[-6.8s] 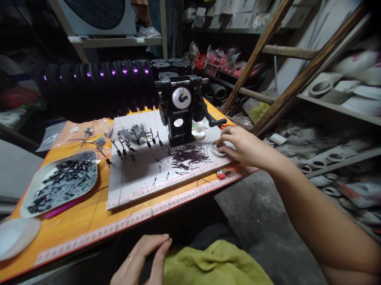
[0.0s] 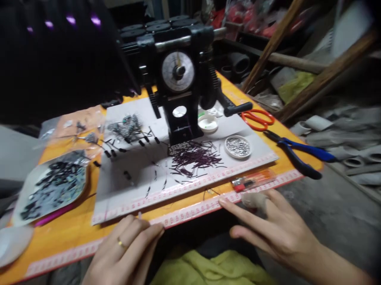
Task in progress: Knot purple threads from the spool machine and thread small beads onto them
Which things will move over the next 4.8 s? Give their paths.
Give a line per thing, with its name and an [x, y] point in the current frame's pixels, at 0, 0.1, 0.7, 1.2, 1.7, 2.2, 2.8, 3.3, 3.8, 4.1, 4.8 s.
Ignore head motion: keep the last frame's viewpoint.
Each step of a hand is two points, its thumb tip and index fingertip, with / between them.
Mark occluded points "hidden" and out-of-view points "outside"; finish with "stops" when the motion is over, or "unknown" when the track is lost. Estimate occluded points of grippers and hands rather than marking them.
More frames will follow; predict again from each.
purple thread: [192, 214] [192, 214] [187, 215] [188, 214] [165, 256] outside outside outside outside [78, 282] [100, 263]
left hand: [149, 235]/[159, 230] [151, 234]/[162, 230] [143, 235]/[153, 231] [144, 233]/[154, 230] [141, 261]/[148, 267] outside outside outside outside outside outside
right hand: [234, 222]/[224, 201] [237, 222]/[225, 200] [238, 217]/[226, 204] [237, 215]/[225, 202] unknown

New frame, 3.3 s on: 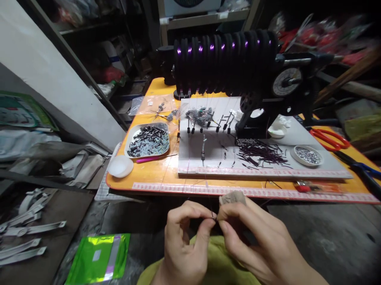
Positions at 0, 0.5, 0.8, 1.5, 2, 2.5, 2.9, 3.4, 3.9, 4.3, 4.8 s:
purple thread: [213, 212] [199, 206] [198, 191] [204, 189] [209, 199] [222, 199] [252, 183] [249, 181] [246, 164] [251, 162] [246, 152]
small silver bead: [215, 220] [198, 214] hidden hidden hidden [216, 218] [229, 215] [235, 209] [232, 195] [245, 203] [228, 191]
left hand: [205, 223]/[200, 218] [195, 218]/[189, 217] [190, 217]/[184, 216] [209, 217]/[206, 206] [214, 223]/[207, 234] [226, 222]/[215, 230] [241, 218]/[231, 224] [244, 213]/[237, 221] [240, 200]/[242, 208] [249, 203]/[241, 217] [216, 197]/[231, 198]
right hand: [227, 218]/[222, 227] [216, 212]/[204, 201] [209, 213]/[192, 202] [219, 211]/[199, 209] [232, 221]/[214, 208] [321, 219]/[306, 212] [268, 245]/[251, 233] [278, 245]/[260, 227] [306, 227]/[327, 217] [278, 208]/[286, 187] [250, 183]/[240, 185]

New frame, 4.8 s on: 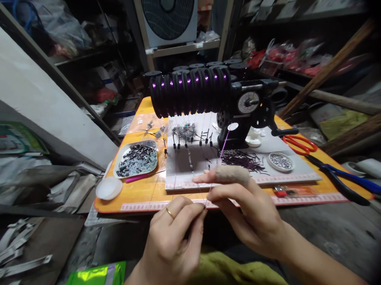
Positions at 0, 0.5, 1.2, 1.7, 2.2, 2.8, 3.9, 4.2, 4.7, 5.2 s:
purple thread: [217, 168] [221, 171] [222, 174] [227, 175] [236, 159] [235, 175] [246, 181] [247, 162] [248, 150] [246, 169]
small silver bead: [205, 207] [209, 210] [213, 214] [222, 218] [229, 221] [236, 224] hidden hidden hidden hidden
left hand: [196, 213]/[207, 214] [212, 213]/[211, 225] [212, 216]/[216, 226] [210, 222]/[221, 227] [210, 223]/[225, 226] [238, 224]/[237, 231] [238, 237]/[256, 235] [223, 225]/[242, 225] [229, 228]/[243, 237] [246, 227]/[237, 243]
right hand: [221, 197]/[210, 201] [233, 200]/[222, 194] [226, 248]/[215, 211] [248, 233]/[231, 228] [203, 193]/[195, 197] [241, 232]/[240, 233] [266, 233]/[262, 243] [246, 214]/[235, 212] [238, 188]/[224, 190] [243, 231]/[249, 245]

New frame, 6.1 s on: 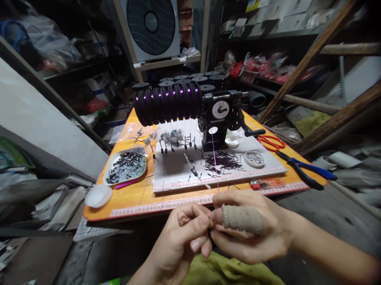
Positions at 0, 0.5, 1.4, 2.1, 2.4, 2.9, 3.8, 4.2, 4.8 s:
purple thread: [215, 165] [215, 156] [217, 160] [215, 167] [214, 158] [213, 169] [206, 177] [211, 179] [210, 161]
small silver bead: hidden hidden hidden [211, 223] [210, 223] [209, 224] [202, 220] [211, 224] [209, 221]
left hand: [212, 215]/[207, 231] [205, 223]/[217, 224] [204, 224]/[215, 225] [210, 222]/[208, 235] [204, 226]/[215, 226] [210, 221]/[207, 234] [204, 218]/[204, 231] [209, 223]/[210, 234] [195, 232]/[208, 231]
right hand: [217, 224]/[223, 235] [204, 190]/[199, 198] [210, 205]/[204, 209] [213, 234]/[214, 231] [204, 194]/[199, 201] [213, 238]/[214, 233] [218, 220]/[210, 216] [228, 229]/[216, 231] unknown

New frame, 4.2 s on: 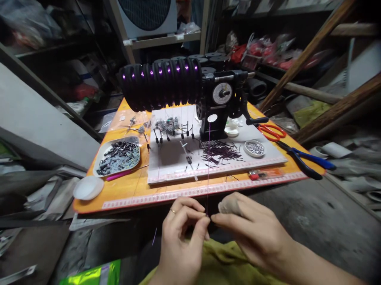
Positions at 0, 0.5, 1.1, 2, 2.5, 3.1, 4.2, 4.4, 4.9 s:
purple thread: [208, 169] [209, 151] [205, 165] [202, 157] [203, 154] [205, 153] [211, 153] [207, 151] [206, 149]
small silver bead: [208, 215] [205, 213] [202, 210] [192, 206] [185, 203] [189, 206] [196, 204] [195, 206] [193, 191]
left hand: [206, 215]/[207, 226] [191, 226]/[205, 224] [202, 211]/[203, 213] [182, 221]/[194, 221] [176, 214]/[184, 212] [189, 208]/[186, 225] [189, 180]/[194, 183] [183, 174]/[184, 178] [191, 196]/[195, 200]

